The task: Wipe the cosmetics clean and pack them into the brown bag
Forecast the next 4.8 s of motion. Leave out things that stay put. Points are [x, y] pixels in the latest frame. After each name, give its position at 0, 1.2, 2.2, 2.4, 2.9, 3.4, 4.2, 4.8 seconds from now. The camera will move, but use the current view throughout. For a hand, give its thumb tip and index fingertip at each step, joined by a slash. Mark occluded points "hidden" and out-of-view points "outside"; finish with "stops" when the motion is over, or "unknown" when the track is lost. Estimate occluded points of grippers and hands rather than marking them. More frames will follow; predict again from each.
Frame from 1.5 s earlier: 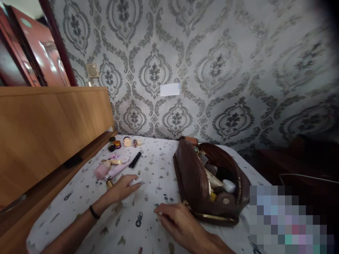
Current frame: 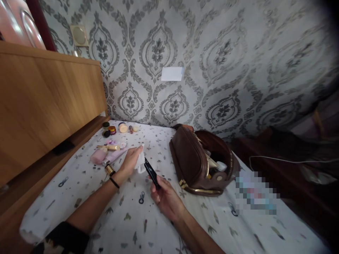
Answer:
white wipe: [140, 163] [145, 173] [144, 170] [149, 176] [146, 169] [149, 169] [155, 168] [152, 169]
black tube with silver cap: [151, 174] [147, 164] [150, 167] [151, 165] [157, 170] [159, 171] [167, 166] [154, 179]
left hand: [143, 146]/[140, 154] [142, 151]/[148, 159] [143, 153]/[151, 155] [151, 158]/[155, 159] [144, 153]/[150, 155] unknown
right hand: [157, 176]/[150, 177] [150, 183]/[147, 185] [152, 179]/[149, 182] [151, 181]/[148, 181] [158, 177]/[154, 179] [159, 176]/[155, 179] [163, 174]/[159, 173] [150, 184]/[150, 177]

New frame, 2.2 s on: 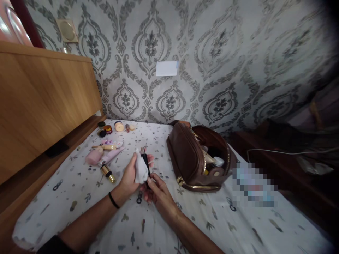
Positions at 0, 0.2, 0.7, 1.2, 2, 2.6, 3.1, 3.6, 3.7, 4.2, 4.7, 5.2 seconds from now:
white wipe: [140, 169] [145, 174] [142, 168] [145, 167] [150, 166] [148, 167] [141, 163] [150, 176] [149, 175] [149, 183] [151, 184] [148, 186]
black tube with silver cap: [146, 165] [146, 164] [152, 168] [154, 169] [162, 164] [149, 178] [143, 179] [153, 158] [151, 157] [160, 168] [166, 171] [166, 171]
left hand: [138, 151]/[147, 153] [146, 156]/[151, 157] [139, 151]/[146, 153] unknown
right hand: [148, 178]/[145, 181] [147, 179]/[144, 180] [153, 176]/[150, 177] [154, 175]/[151, 177] [158, 172]/[155, 171] [145, 183]/[146, 176] [140, 187]/[142, 186] [146, 180]/[146, 191] [145, 181]/[146, 191] [157, 171]/[153, 172] [163, 171]/[162, 168] [165, 172]/[160, 163]

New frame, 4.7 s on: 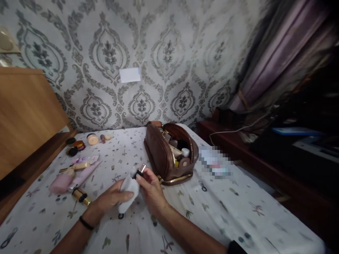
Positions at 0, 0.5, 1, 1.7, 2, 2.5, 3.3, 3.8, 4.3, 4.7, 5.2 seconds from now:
white wipe: [128, 193] [127, 196] [126, 193] [146, 185] [180, 163] [182, 162] hidden hidden [183, 164] stops
black tube with silver cap: [138, 175] [137, 176] [142, 171] [202, 160] [220, 141] [204, 127] [163, 118] [160, 125] hidden hidden hidden
left hand: [133, 192]/[134, 189] [130, 195]/[130, 192] [131, 182]/[130, 189] [151, 185]/[152, 189] [176, 161]/[181, 153] [175, 163]/[187, 149] unknown
right hand: [137, 176]/[137, 173] [138, 177]/[134, 168] [136, 179]/[130, 170] [206, 159]/[185, 156] [226, 149]/[218, 145] [206, 131]/[205, 127] [164, 123]/[161, 124] [162, 130]/[161, 132] [166, 132]/[159, 132] [168, 132]/[163, 132] [165, 130]/[160, 132]

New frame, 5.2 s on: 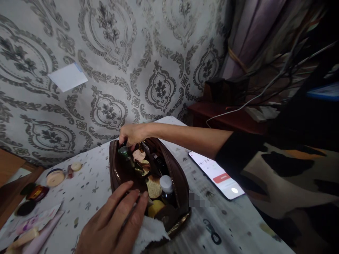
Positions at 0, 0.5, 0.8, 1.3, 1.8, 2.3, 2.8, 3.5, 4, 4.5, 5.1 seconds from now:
white wipe: [151, 233] [150, 233] [149, 232] [149, 232] outside outside outside hidden hidden hidden hidden
pink tube with silver cap: [47, 233] [47, 233] [47, 233] [47, 233] [47, 233] [47, 233] [47, 233] [47, 233] [47, 233] [47, 233] [71, 246]
cream-handled makeup brush: [24, 238] [24, 238] [24, 238] [24, 238] [24, 238] [24, 238] [24, 238] [24, 238] [24, 238] [29, 237] [36, 234]
left hand: [128, 221]/[145, 195] [138, 231]/[146, 195] [137, 233]/[146, 196] [123, 228]/[146, 195] [79, 245]/[87, 215] outside outside outside outside/[6, 250] unknown
right hand: [130, 146]/[123, 153] [135, 147]/[128, 150] [136, 148]/[130, 151] [131, 139]/[125, 143] [150, 158]/[138, 163] outside outside outside outside outside outside

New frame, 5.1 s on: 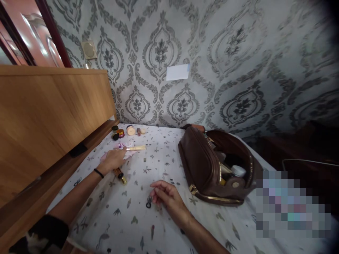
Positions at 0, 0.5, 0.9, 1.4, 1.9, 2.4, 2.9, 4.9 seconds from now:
white wipe: hidden [139, 186] [121, 179] [130, 168] [144, 198] [165, 196] [137, 188] [152, 170]
pink tube with silver cap: [137, 172] [152, 187] [149, 192] [152, 195] [156, 194] [165, 198] [153, 192] [164, 182]
gold and black bottle: [121, 176] [121, 176] [123, 180] [125, 175] [126, 169] stops
left hand: [125, 159]/[126, 152] [143, 191]/[146, 183] [121, 178]/[126, 176] [133, 173]/[134, 170] [153, 207]/[147, 195] [160, 201]/[163, 184] [142, 197]/[143, 184] [157, 164]/[158, 155]
right hand: [153, 187]/[151, 188] [158, 181]/[151, 180] [162, 181]/[162, 180] [165, 183]/[164, 193] [165, 184]/[162, 192] [165, 186]/[166, 200] [169, 188]/[166, 194] unknown

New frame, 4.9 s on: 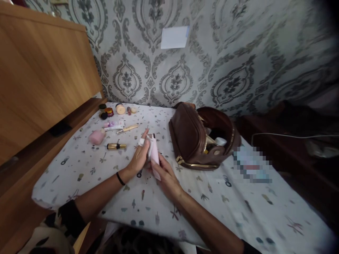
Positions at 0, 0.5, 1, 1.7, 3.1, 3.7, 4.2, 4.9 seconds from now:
white wipe: [143, 145] [138, 141] [148, 152] [142, 150] [144, 154] [149, 169] [133, 144] [139, 144]
pink tube with silver cap: [155, 155] [150, 163] [157, 158] [150, 154] [153, 156] [165, 157] [154, 149] [148, 154]
left hand: [148, 138]/[150, 130] [143, 134]/[149, 140] [158, 147]/[163, 152] [143, 136]/[156, 152] [154, 143]/[155, 160] [159, 180]/[158, 173] [146, 143]/[146, 143] [140, 131]/[144, 137]

